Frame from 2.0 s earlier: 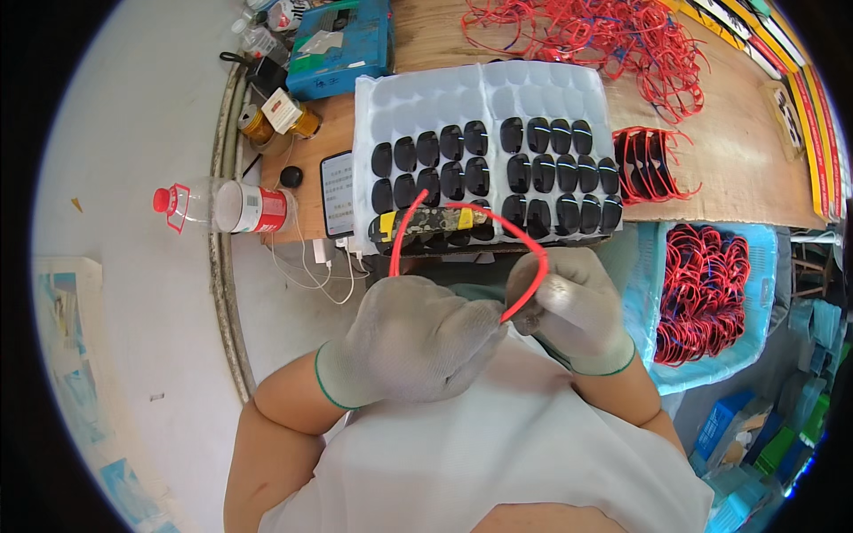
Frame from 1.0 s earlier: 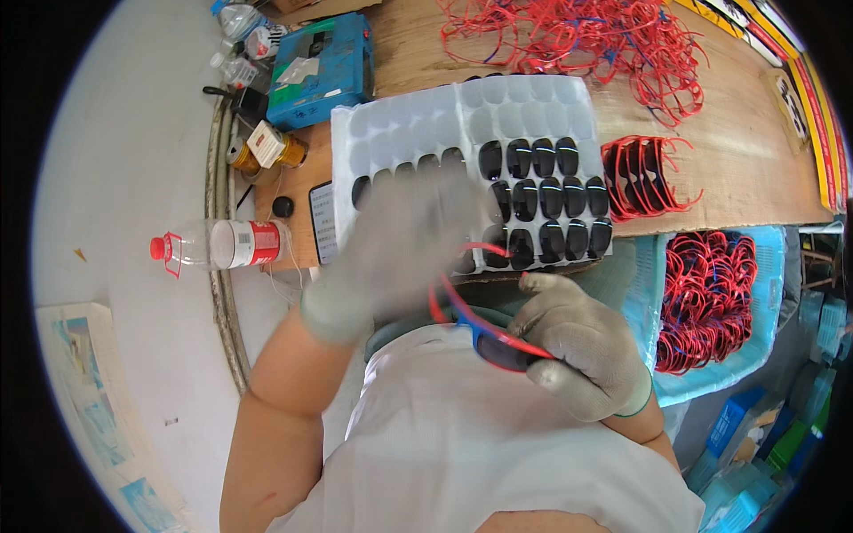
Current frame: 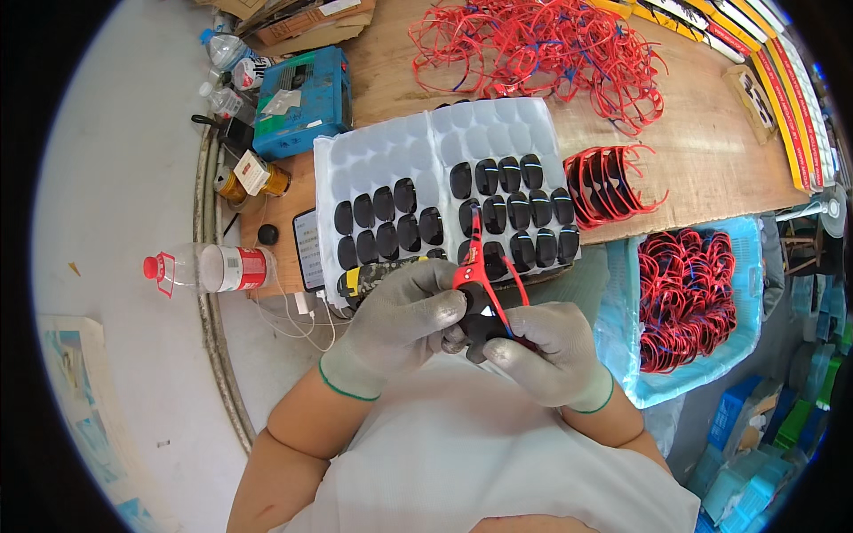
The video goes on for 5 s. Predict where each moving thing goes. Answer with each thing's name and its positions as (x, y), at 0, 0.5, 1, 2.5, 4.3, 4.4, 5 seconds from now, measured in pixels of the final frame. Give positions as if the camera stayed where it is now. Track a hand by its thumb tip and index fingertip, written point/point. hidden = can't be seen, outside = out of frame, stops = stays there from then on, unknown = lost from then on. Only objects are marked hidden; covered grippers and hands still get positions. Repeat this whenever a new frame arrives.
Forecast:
red and blue sunglasses frame: (504, 326) (488, 323) (487, 331) (494, 356) (526, 286) (531, 296) (549, 220)
dark sunglass lens: hidden hidden hidden hidden (527, 282) (527, 291) (548, 254)
dark sunglass lens: (478, 312) (480, 313) (487, 327) (505, 333) hidden hidden (508, 184)
left hand: (454, 294)/(466, 298) (458, 290)/(457, 304) (465, 324)/(468, 326) (476, 361)/(481, 347) (520, 306)/(525, 273) (514, 321)/(523, 289) (521, 196)/(526, 141)
right hand: (493, 348)/(482, 333) (493, 338)/(496, 342) (485, 350)/(495, 351) (489, 368)/(494, 348) (555, 281)/(539, 290) (552, 300)/(540, 310) (552, 284)/(554, 168)

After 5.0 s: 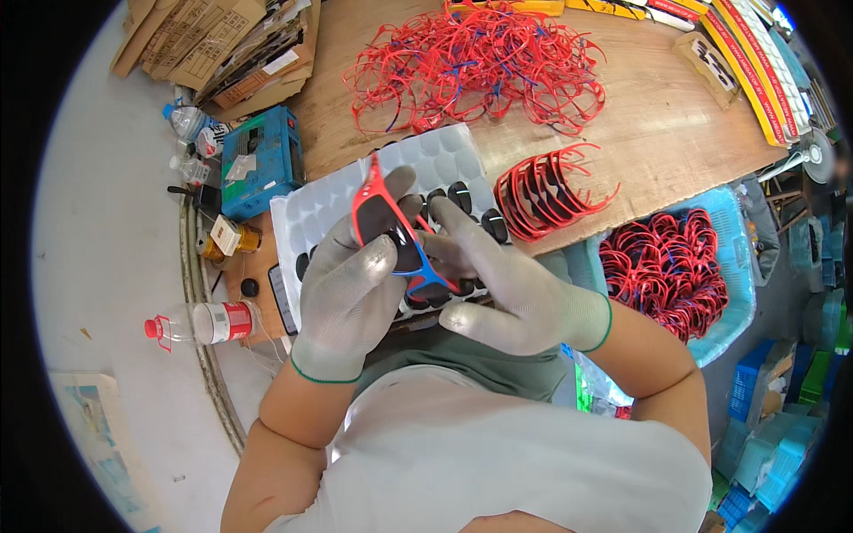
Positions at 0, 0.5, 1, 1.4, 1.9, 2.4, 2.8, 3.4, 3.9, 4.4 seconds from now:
red and blue sunglasses frame: (416, 264) (521, 185) (570, 189) (565, 189) (569, 183) stops
red and blue sunglasses frame: hidden hidden (364, 107) (350, 140) (349, 135) (307, 129) (279, 289) (390, 405) (400, 324) (314, 345)
dark sunglass lens: (386, 235) (515, 190) (570, 176) (564, 176) hidden hidden hidden hidden hidden hidden
dark sunglass lens: (460, 197) (460, 197) (460, 197) (460, 197) (460, 197) (460, 198) (461, 192) (413, 351) (444, 328) (466, 305)
left hand: (385, 249)/(400, 191) (435, 154)/(432, 135) (358, 106)/(346, 101) (338, 139)/(335, 152) (329, 124)/(322, 130) (289, 160)/(294, 160) (231, 296)/(240, 274) (362, 396)/(371, 390) (376, 320)/(393, 296) (323, 358)/(330, 323)
right hand: (450, 314)/(440, 205) (522, 218)/(514, 192) (579, 187)/(578, 189) (573, 178)/(574, 179) (600, 184)/(604, 179) (466, 209)/(469, 187) (464, 201)/(460, 181) (425, 354)/(417, 351) (446, 334)/(446, 309) (475, 315)/(463, 297)

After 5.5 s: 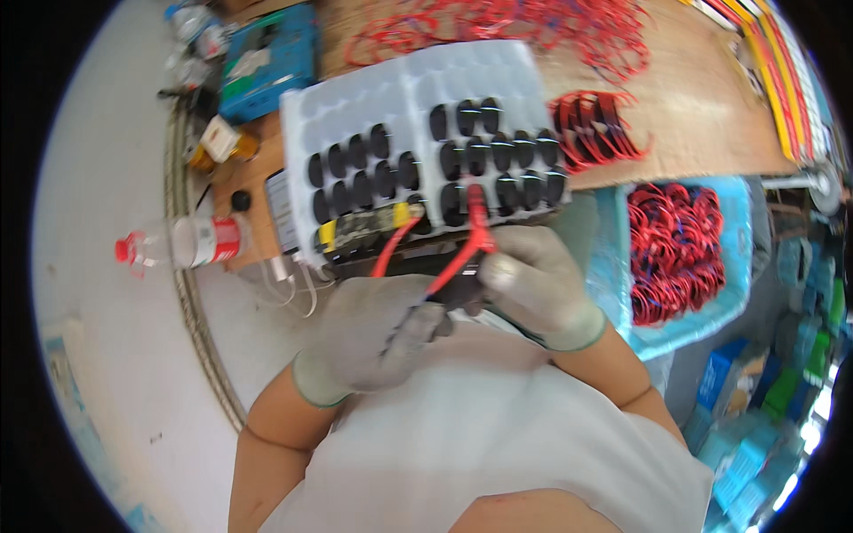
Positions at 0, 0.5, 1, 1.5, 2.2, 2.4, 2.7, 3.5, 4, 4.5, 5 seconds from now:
red and blue sunglasses frame: (426, 300) (399, 263) (434, 245) (451, 175) (452, 239) (443, 255) (459, 267) (462, 206) (494, 220) (354, 195) (411, 277)
red and blue sunglasses frame: hidden hidden hidden hidden hidden hidden hidden (670, 223) (698, 174) (431, 12) hidden
dark sunglass lens: (460, 285) (364, 256) (392, 253) (431, 259) hidden hidden hidden hidden hidden hidden hidden
dark sunglass lens: (380, 141) (380, 141) (380, 141) (394, 168) (425, 225) (426, 245) (407, 253) (456, 166) (459, 204) (326, 203) (389, 245)
left hand: (441, 312)/(449, 300) (386, 286)/(396, 269) (433, 278)/(428, 224) (376, 159)/(365, 139) (424, 216)/(419, 201) (395, 232)/(416, 218) (379, 225)/(396, 212) (436, 162)/(443, 137) (444, 194)/(444, 186) (316, 206)/(319, 198) (389, 296)/(389, 284)
right hand: (486, 262)/(460, 282) (437, 293)/(426, 274) (466, 281)/(465, 254) (502, 257)/(488, 199) (457, 269)/(463, 228) (457, 288)/(465, 280) (522, 253)/(512, 232) (673, 232)/(676, 227) (691, 186)/(702, 181) (454, 23)/(453, 14) (436, 304)/(416, 266)

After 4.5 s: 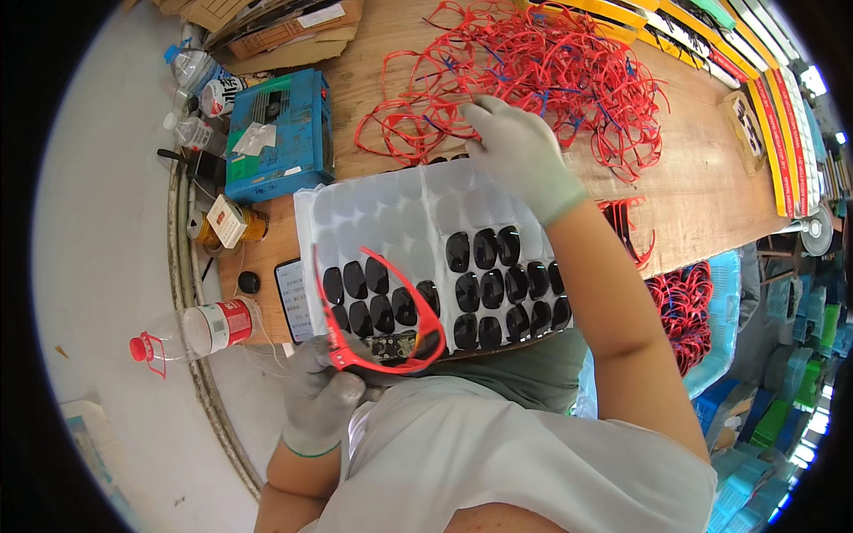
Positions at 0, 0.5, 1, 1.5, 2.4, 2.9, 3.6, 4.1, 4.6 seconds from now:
red and blue sunglasses frame: (386, 366) (437, 425) (488, 441) (480, 443) (476, 402) (460, 413) (485, 437) (564, 347) (621, 233)
dark sunglass lens: (360, 372) (420, 414) (476, 446) (465, 453) (464, 403) (449, 416) (464, 434) (561, 350) (620, 216)
left hand: (354, 380)/(353, 365) (418, 441)/(419, 435) (449, 457)/(463, 441) (442, 466)/(455, 450) (440, 402)/(459, 392) (432, 409)/(438, 409) (449, 456)/(458, 447) (482, 355)/(494, 313) (349, 122)/(343, 133)
right hand: (474, 135)/(474, 121) (457, 449)/(441, 423) (487, 455)/(480, 449) (485, 458)/(477, 454) (485, 415)/(491, 419) (461, 431)/(473, 437) (469, 459)/(471, 454) (557, 367)/(570, 362) (623, 233)/(621, 231)

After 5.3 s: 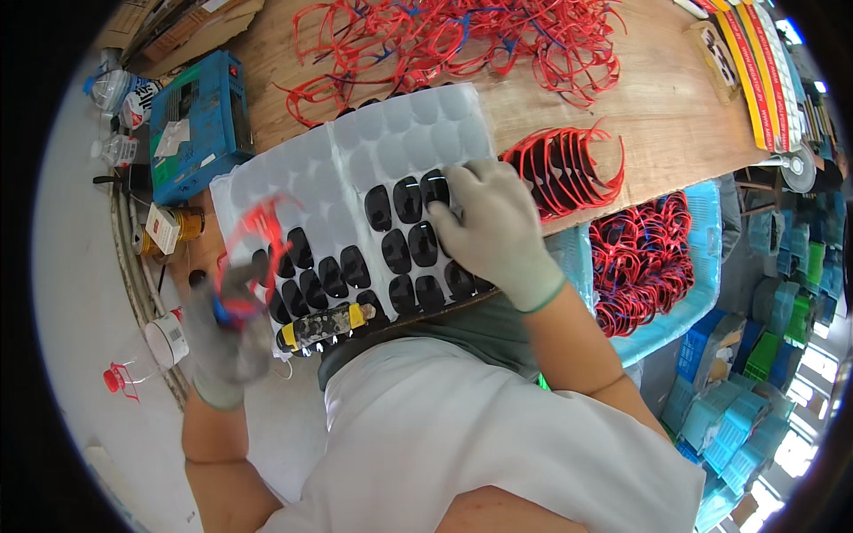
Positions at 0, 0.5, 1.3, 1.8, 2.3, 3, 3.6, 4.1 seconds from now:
red and blue sunglasses frame: (237, 296) (285, 385) (423, 442) (420, 432) (407, 419) (371, 409) (451, 367) (436, 389)
dark sunglass lens: (436, 191) (432, 223) (453, 439) (447, 429) (426, 425) (401, 434) (452, 398) hidden
dark sunglass lens: (300, 248) (300, 248) (300, 248) (300, 248) (300, 248) (322, 296) (355, 358) (415, 389)
left hand: (257, 314)/(230, 272) (295, 411)/(292, 375) (429, 448)/(448, 433) (430, 438)/(433, 434) (416, 436)/(410, 406) (343, 326)/(324, 293) (369, 371)/(363, 342) (384, 388)/(402, 379)
right hand: (443, 205)/(453, 184) (457, 250)/(437, 227) (470, 433)/(447, 413) (467, 401)/(446, 405) (439, 423)/(429, 420) (437, 436)/(439, 426) (451, 388)/(433, 347) (439, 402)/(438, 405)

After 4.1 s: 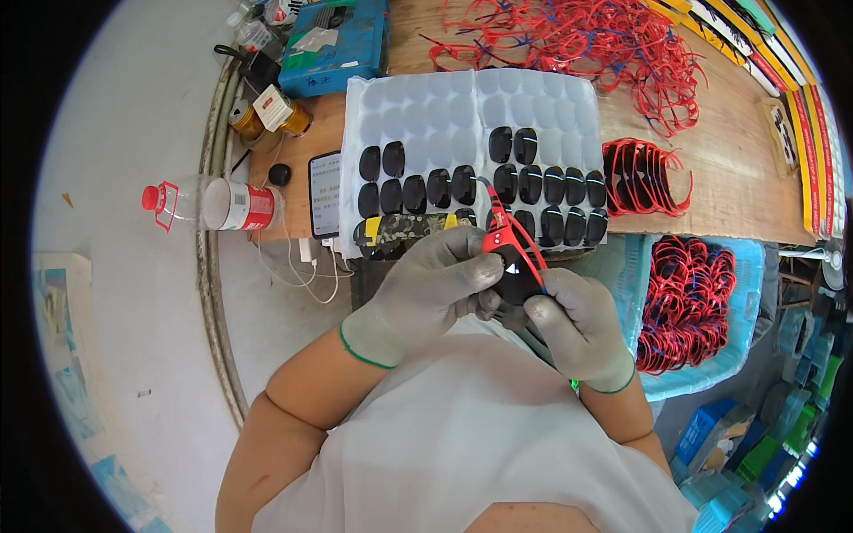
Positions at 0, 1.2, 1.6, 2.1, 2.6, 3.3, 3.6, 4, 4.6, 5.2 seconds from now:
red and blue sunglasses frame: (533, 282) (551, 276) (535, 271) (520, 273) (525, 273) (667, 184) (661, 172) (664, 179) (655, 183) (654, 181)
dark sunglass lens: (514, 274) (535, 267) (517, 250) (518, 242) (507, 237) (667, 172) (664, 157) (659, 166) stops
left hand: (490, 257)/(502, 264) (512, 271)/(521, 268) (504, 275)/(506, 279) (510, 258)/(526, 262) (532, 251)/(523, 167) (528, 163)/(533, 160) (517, 171)/(526, 167) (502, 181)/(512, 174) (592, 236)/(605, 211) (624, 200)/(631, 177)
right hand: (528, 302)/(522, 311) (546, 295)/(535, 296) (526, 284)/(526, 291) (536, 269)/(516, 278) (523, 314)/(527, 290) (659, 192)/(670, 178) (666, 171)/(665, 171) (666, 188)/(666, 181) (656, 183)/(657, 178) (659, 174)/(652, 174)

